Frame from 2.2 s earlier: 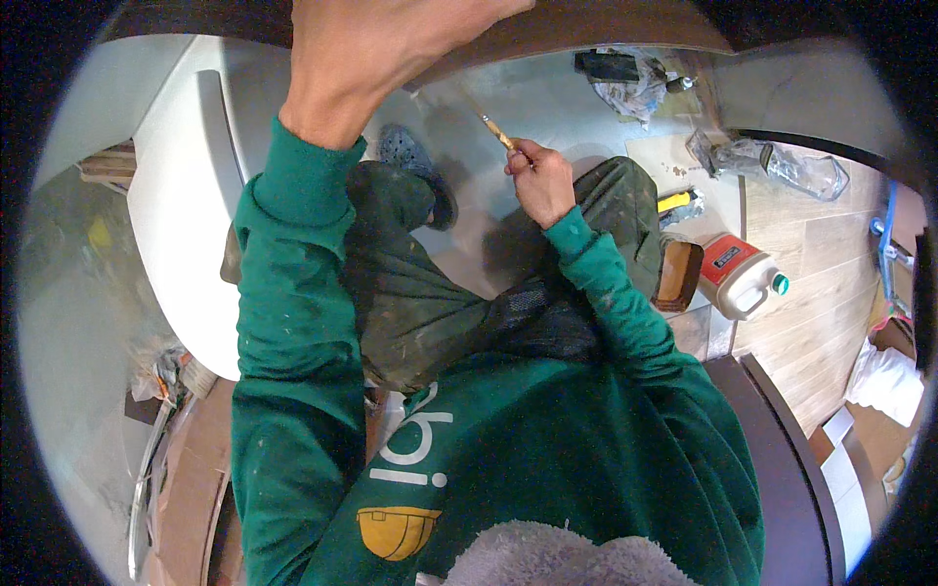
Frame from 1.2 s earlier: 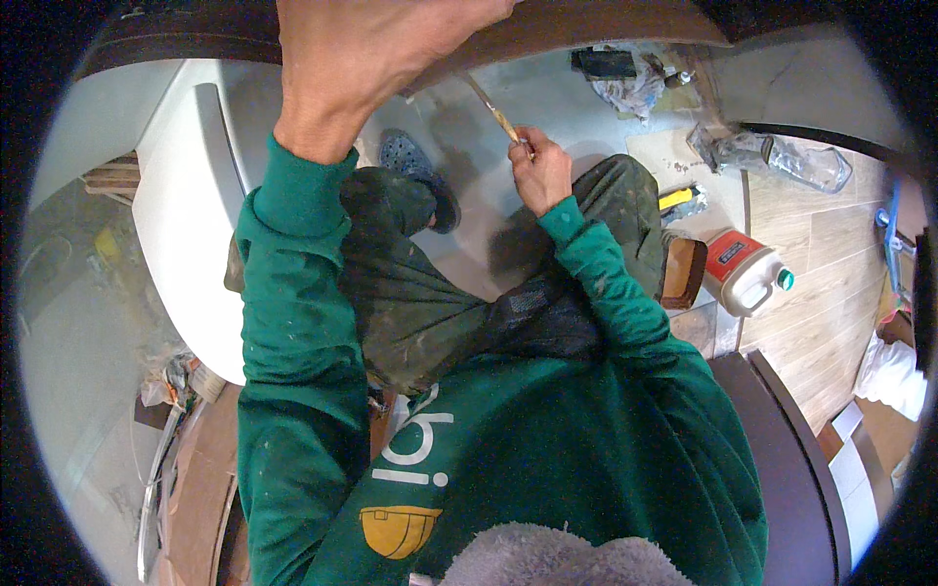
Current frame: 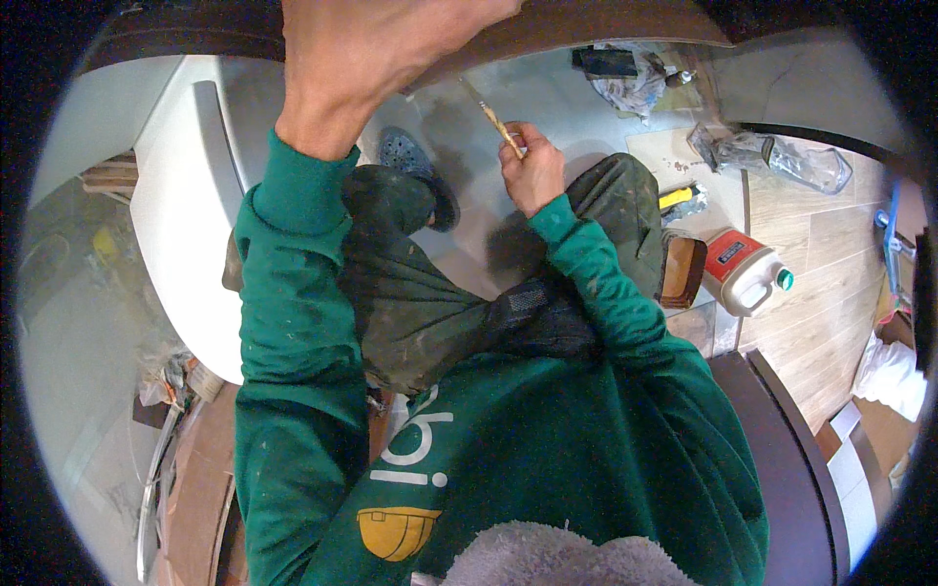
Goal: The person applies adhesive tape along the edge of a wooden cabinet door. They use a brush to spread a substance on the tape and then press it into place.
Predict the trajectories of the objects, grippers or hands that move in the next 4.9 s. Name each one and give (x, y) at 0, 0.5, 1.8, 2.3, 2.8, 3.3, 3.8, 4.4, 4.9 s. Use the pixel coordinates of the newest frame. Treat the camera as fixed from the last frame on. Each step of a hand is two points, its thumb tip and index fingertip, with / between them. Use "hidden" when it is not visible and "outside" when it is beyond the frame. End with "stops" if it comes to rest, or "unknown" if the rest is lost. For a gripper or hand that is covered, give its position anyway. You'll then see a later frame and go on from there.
thin wooden paintbrush: (494, 119) (512, 109) (540, 105) (567, 101) (518, 106) (575, 158) (719, 196) (753, 292) (510, 265)
small taped paint box: hidden hidden hidden hidden outside outside (472, 52) (465, 93) (347, 142)
left hand: outside outside outside outside outside outside (509, 92)/(437, 30) (471, 169)/outside (374, 195)/(282, 85)
right hand: (506, 146)/(507, 130) (526, 140)/(529, 125) (554, 135)/(559, 119) (567, 134)/(570, 122) (533, 136)/(534, 126) (593, 184)/(585, 177) (700, 266)/(718, 222) (792, 357)/(785, 289) (521, 305)/(515, 235)

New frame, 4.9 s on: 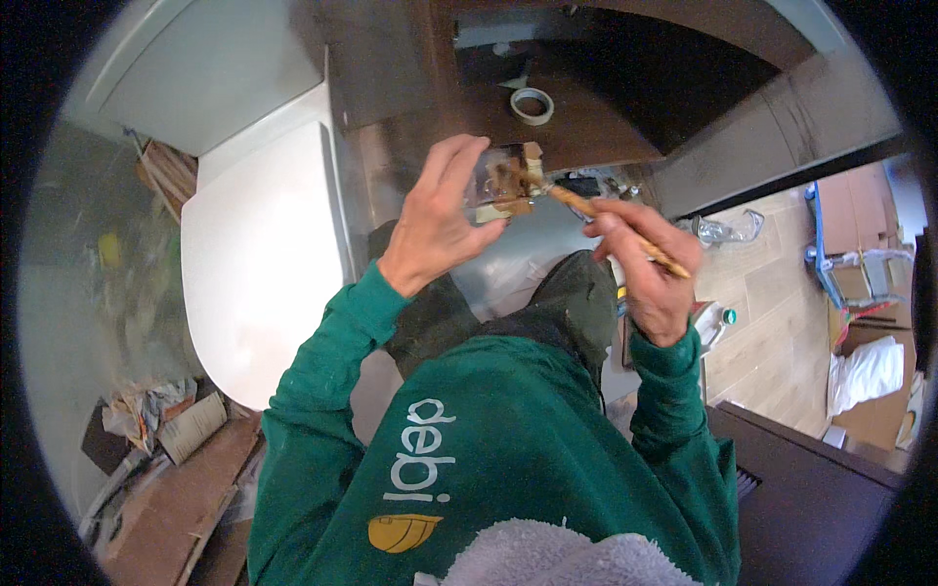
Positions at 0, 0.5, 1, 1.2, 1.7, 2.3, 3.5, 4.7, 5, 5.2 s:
thin wooden paintbrush: (598, 217) (553, 292) (586, 286) (583, 241) (602, 260) (662, 291) (650, 337) (645, 340) (649, 333) (648, 355)
small taped paint box: (503, 182) (450, 219) (441, 198) (383, 194) (440, 230) (540, 214) (608, 266) (605, 265) (607, 267) (619, 267)
left hand: (498, 219)/(487, 140) (458, 251)/(434, 186) (450, 232)/(420, 170) (398, 224)/(363, 171) (453, 258)/(420, 203) (541, 242)/(531, 188) (608, 289)/(601, 243) (601, 287)/(600, 241) (604, 290)/(603, 243) (614, 291)/(616, 244)
right hand: (606, 225)/(596, 211) (565, 305)/(560, 284) (617, 300)/(600, 285) (631, 265)/(607, 242) (648, 279)/(621, 262) (694, 324)/(680, 308) (654, 335)/(652, 338) (646, 333)/(646, 335) (652, 329)/(651, 333) (658, 354)/(655, 360)

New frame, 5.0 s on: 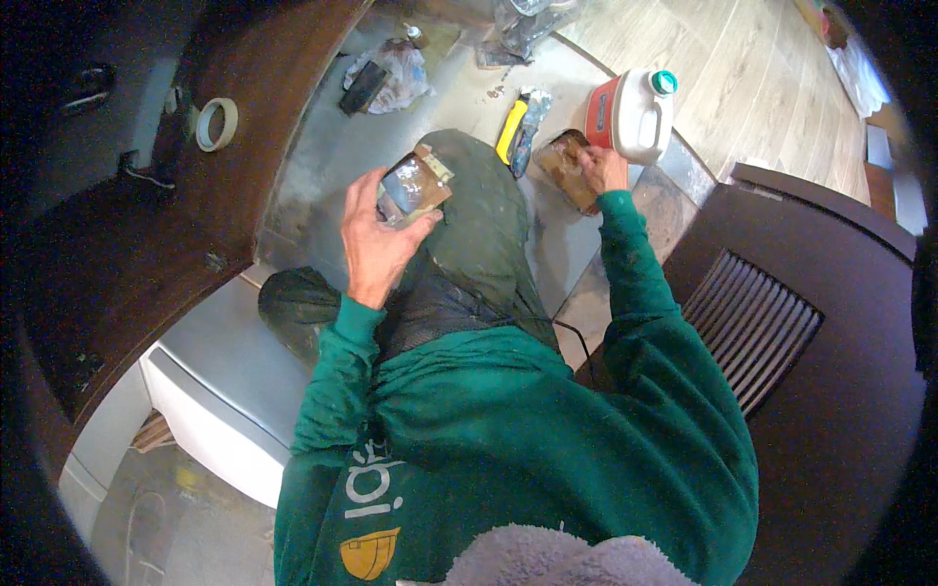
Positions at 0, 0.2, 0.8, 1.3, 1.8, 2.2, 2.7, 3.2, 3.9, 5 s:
thin wooden paintbrush: (580, 155) (597, 182) (628, 211) (645, 191) (588, 207) (480, 239) (428, 263) (408, 271) (400, 278) (452, 250)
small taped paint box: (413, 186) (431, 167) (527, 153) (571, 162) (490, 152) (342, 175) (313, 191) (322, 191) (323, 189) (339, 195)
left hand: (433, 214)/(384, 167) (449, 199)/(402, 146) (525, 181)/(503, 130) (572, 196)/(548, 132) (507, 193)/(445, 120) (384, 202)/(288, 158) (352, 217)/(267, 178) (354, 219)/(271, 179) (354, 218)/(269, 175) (371, 220)/(291, 180)
right hand: (579, 149)/(585, 151) (607, 175)/(611, 179) (653, 228)/(641, 226) (686, 215)/(672, 209) (639, 231)/(620, 213) (548, 272)/(531, 246) (473, 288)/(465, 268) (452, 299)/(437, 274) (455, 313)/(424, 296) (490, 280)/(475, 255)

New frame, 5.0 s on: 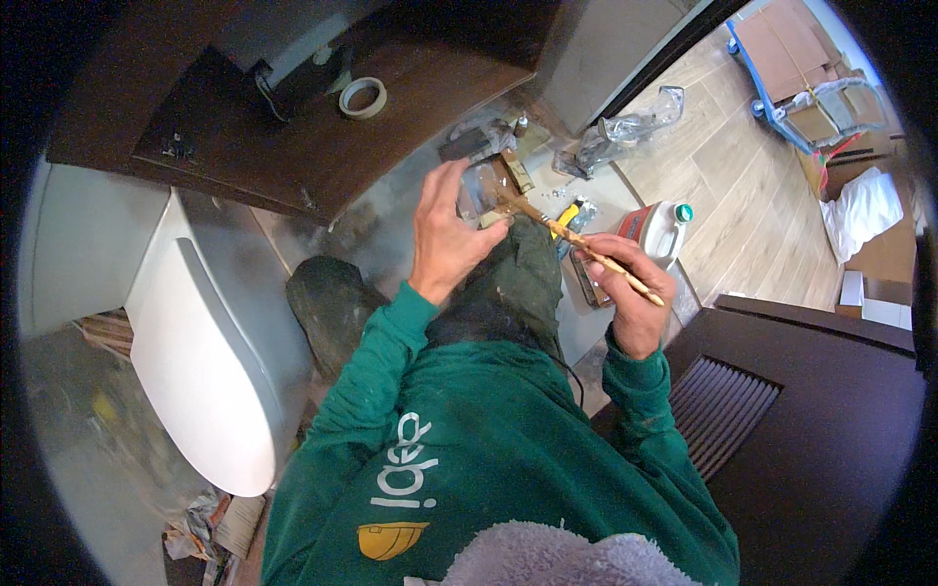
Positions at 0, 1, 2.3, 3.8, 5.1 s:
thin wooden paintbrush: (577, 243) (585, 233) (455, 98) (456, 110) (492, 104)
small taped paint box: (492, 189) (497, 176) (239, 275) (228, 285) (236, 286)
left hand: (500, 219)/(467, 159) (500, 207)/(468, 149) (268, 356)/(265, 147) (253, 351)/(249, 158) (257, 356)/(264, 163)
right hand: (594, 269)/(592, 250) (624, 247)/(607, 238) (531, 31)/(508, 64) (531, 30)/(501, 58) (581, 69)/(544, 67)

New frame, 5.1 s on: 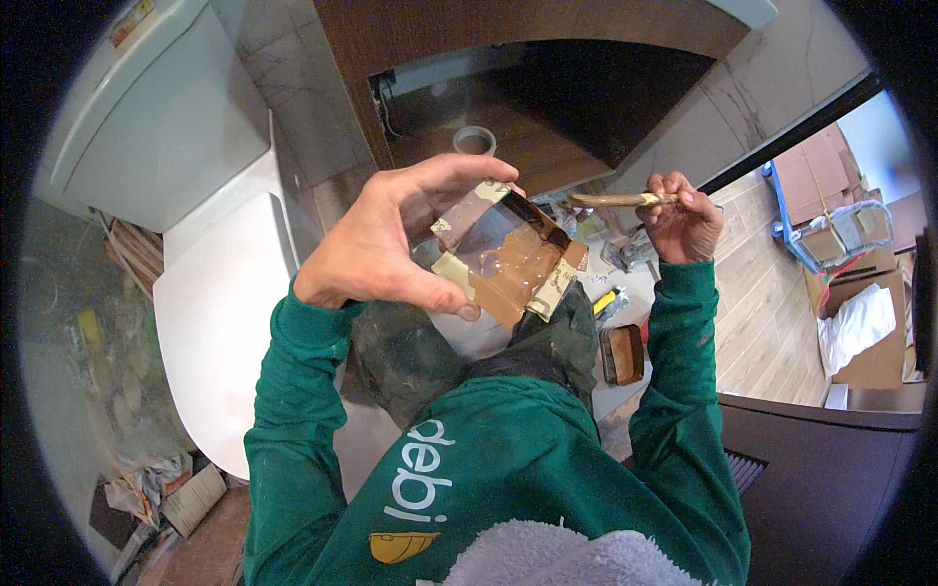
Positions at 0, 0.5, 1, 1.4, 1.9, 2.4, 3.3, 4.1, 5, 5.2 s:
thin wooden paintbrush: (627, 199) (615, 205) (688, 232) (675, 286) (664, 310) (653, 304) (630, 244) (603, 264) (620, 286) (613, 285)
small taped paint box: (507, 253) (487, 242) (507, 219) (479, 210) (493, 185) stops
roll of masking tape: (473, 142) (473, 142) (473, 142) (473, 142) (473, 142) (473, 142) (550, 207) (528, 234) (567, 256) (560, 253)
left hand: (478, 318)/(507, 173) (463, 309)/(495, 162) (512, 264)/(495, 168) (479, 238)/(451, 184) (499, 205)/(468, 168) (475, 178)/(441, 160) (528, 227)/(534, 198) (480, 71)/(348, 30) (459, 254)/(420, 245) (463, 247)/(423, 237)
right hand: (691, 194)/(669, 186) (668, 208)/(660, 203) (711, 250)/(698, 244) (705, 305)/(690, 296) (697, 328)/(683, 320) (686, 321)/(673, 315) (646, 209)/(623, 191) (574, 222)/(566, 214) (602, 241)/(598, 233) (595, 241)/(590, 233)

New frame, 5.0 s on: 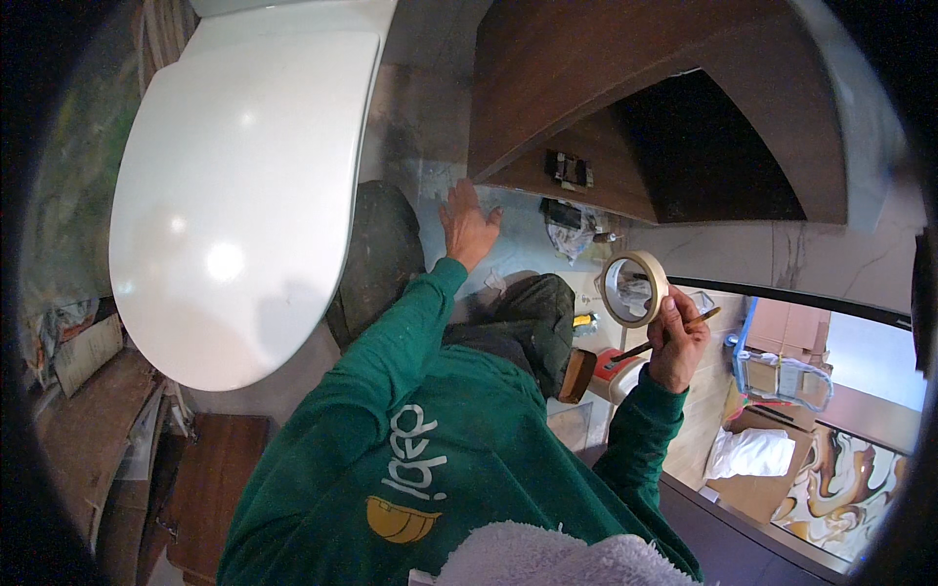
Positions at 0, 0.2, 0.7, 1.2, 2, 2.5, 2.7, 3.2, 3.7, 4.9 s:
thin wooden paintbrush: (660, 338) (657, 335) (650, 342) (652, 348) (653, 354) (653, 360) (652, 354) (664, 323) (659, 328) (693, 339)
roll of masking tape: (633, 289) (631, 284) (623, 292) (623, 299) (628, 307) (631, 311) (629, 305) (629, 284) (631, 283) (669, 294)
left hand: (498, 213)/(464, 182) (508, 209)/(474, 177) (462, 200)/(462, 196) (461, 181)/(466, 189) (508, 178)/(483, 161) (552, 196)/(500, 148) (597, 175)/(544, 106) (705, 125)/(698, 15) (729, 121)/(733, 4) (636, 263)/(678, 223)
right hand: (669, 296)/(664, 285) (666, 293)/(659, 282) (657, 299)/(652, 288) (659, 306)/(654, 296) (660, 315)/(656, 305) (662, 321)/(657, 312) (658, 315)/(652, 307) (655, 292)/(649, 283) (654, 291)/(646, 282) (663, 312)/(670, 273)

